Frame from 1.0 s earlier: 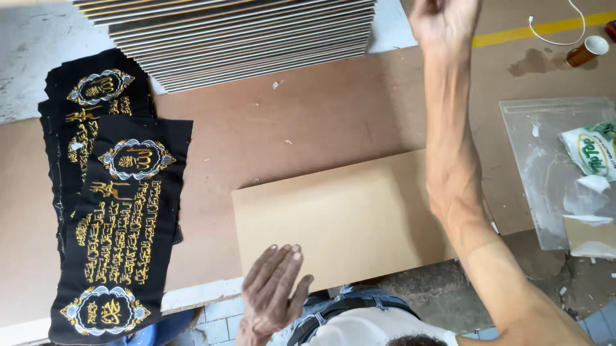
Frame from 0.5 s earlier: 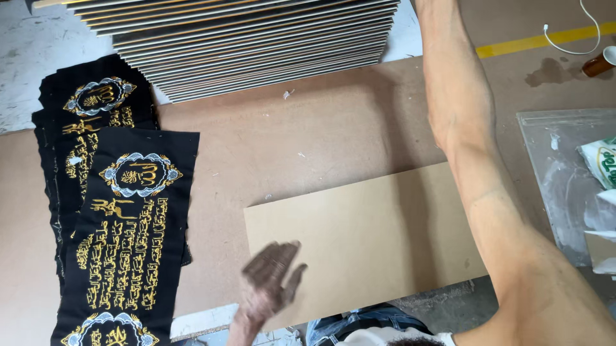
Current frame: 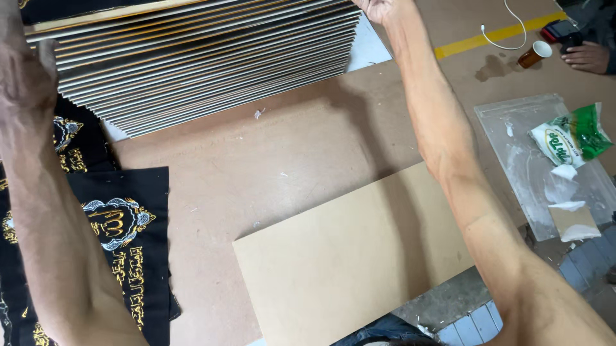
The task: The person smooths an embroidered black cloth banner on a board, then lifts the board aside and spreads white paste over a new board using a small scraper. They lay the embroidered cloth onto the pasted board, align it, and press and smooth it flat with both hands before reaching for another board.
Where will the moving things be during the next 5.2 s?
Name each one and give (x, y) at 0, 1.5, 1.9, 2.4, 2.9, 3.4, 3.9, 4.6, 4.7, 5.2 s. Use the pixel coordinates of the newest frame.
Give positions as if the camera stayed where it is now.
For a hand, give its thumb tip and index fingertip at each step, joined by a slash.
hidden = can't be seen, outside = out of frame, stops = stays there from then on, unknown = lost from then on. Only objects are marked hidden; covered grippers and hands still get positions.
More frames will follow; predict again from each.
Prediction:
right hand: (354, 1)/(360, 8) outside (463, 281)/(473, 248) (457, 259)/(462, 246) (456, 258)/(460, 251) (457, 261)/(462, 250) (457, 262)/(462, 247) (464, 264)/(463, 244) (471, 260)/(468, 242) (482, 218)/(464, 224)

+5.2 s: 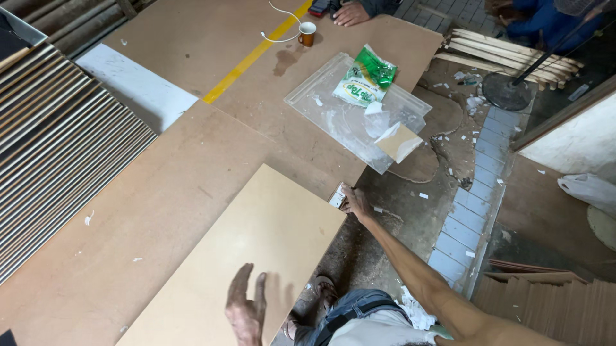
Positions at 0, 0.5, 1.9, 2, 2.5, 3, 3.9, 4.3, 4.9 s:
tan rectangular board: (236, 269) (236, 269) (236, 269) (236, 269) (236, 269) (236, 269) (236, 269) (231, 288) (237, 307)
small tan scraper card with white paste: (398, 142) (398, 142) (398, 142) (398, 142) (398, 142) (398, 142) (405, 146) (427, 127) (405, 118)
left hand: (262, 275)/(249, 266) (291, 289)/(319, 228) outside outside outside outside (260, 186)/(242, 179) (274, 197)/(251, 191) (328, 302)/(335, 303)
right hand: (340, 180)/(338, 192) (366, 218)/(373, 203) (357, 226)/(351, 201) (355, 226)/(351, 203) (343, 228)/(343, 209) (359, 225)/(359, 205) (406, 154)/(406, 148) (431, 136)/(423, 131) (417, 122)/(416, 121)

